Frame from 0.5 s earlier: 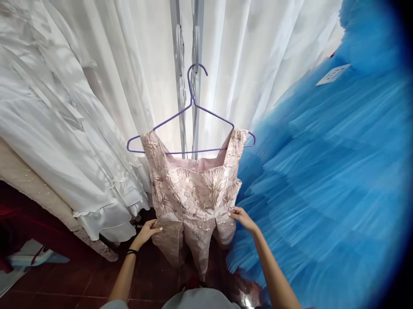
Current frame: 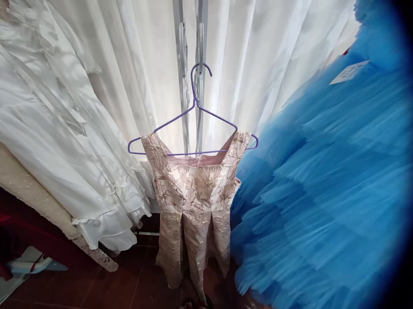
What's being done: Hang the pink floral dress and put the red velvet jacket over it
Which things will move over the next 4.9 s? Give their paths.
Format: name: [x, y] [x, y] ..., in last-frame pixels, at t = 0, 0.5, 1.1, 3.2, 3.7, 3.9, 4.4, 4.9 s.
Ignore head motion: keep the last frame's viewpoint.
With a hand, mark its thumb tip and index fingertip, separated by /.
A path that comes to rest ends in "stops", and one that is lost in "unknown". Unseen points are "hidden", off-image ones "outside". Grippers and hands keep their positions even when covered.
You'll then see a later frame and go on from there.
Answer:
red velvet jacket: hidden [192, 284] [172, 228] hidden [147, 202] [140, 193] [186, 141] [188, 156]

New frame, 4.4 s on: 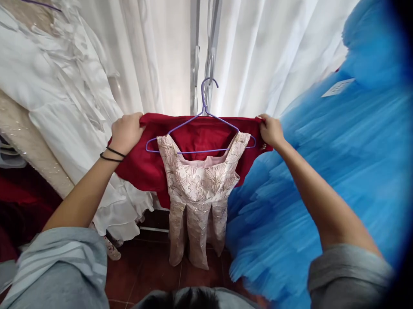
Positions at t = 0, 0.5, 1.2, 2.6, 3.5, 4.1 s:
red velvet jacket: [194, 140] [197, 152] [197, 168] stops
left hand: [144, 122]/[140, 121] [187, 163]/[181, 160] [193, 141]/[197, 138] [197, 151]/[193, 154] [190, 156]/[187, 150] [179, 155]/[179, 149]
right hand: [263, 121]/[258, 117] [226, 158]/[228, 166] [220, 145]/[211, 146] [222, 170]/[219, 170] [236, 197]/[229, 198] [234, 189]/[239, 184]

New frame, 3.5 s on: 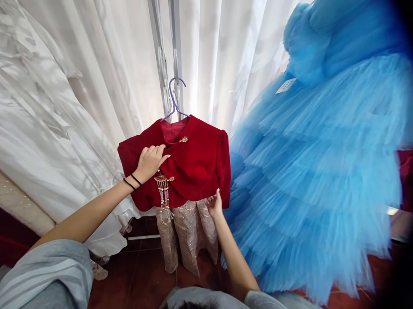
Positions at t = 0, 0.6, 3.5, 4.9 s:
pink floral dress: [187, 221] [187, 221] [187, 221] [179, 199]
left hand: [168, 156]/[164, 150] [156, 156]/[156, 150] [124, 163]/[116, 151] [118, 148]/[121, 154]
right hand: [217, 189]/[211, 192] [213, 183]/[218, 177] [204, 178]/[203, 178] [225, 135]/[226, 138]

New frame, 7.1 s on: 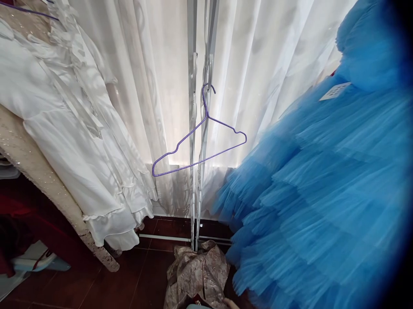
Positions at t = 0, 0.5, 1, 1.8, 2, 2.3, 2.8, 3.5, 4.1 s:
pink floral dress: hidden hidden [197, 252] [192, 242] [197, 233] [205, 226] [216, 203] [209, 207] [201, 202]

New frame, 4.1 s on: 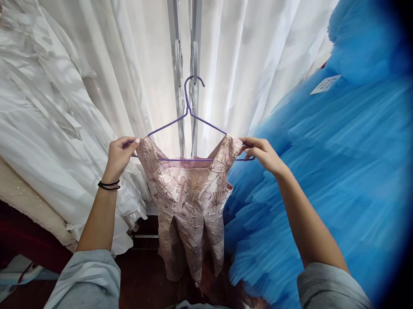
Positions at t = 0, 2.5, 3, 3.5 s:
red velvet jacket: hidden [210, 279] [201, 263] [189, 250]
right hand: [237, 148]/[231, 146] [219, 252]/[213, 251] [219, 250]/[217, 248] [236, 220]/[229, 217]

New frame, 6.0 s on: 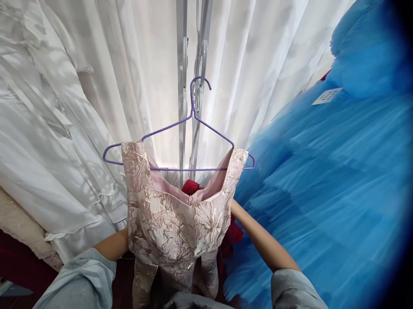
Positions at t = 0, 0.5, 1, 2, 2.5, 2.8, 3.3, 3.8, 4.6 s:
red velvet jacket: hidden [223, 204] [176, 151] [192, 180] [189, 183] [190, 181] [190, 185] [185, 187] [186, 182]

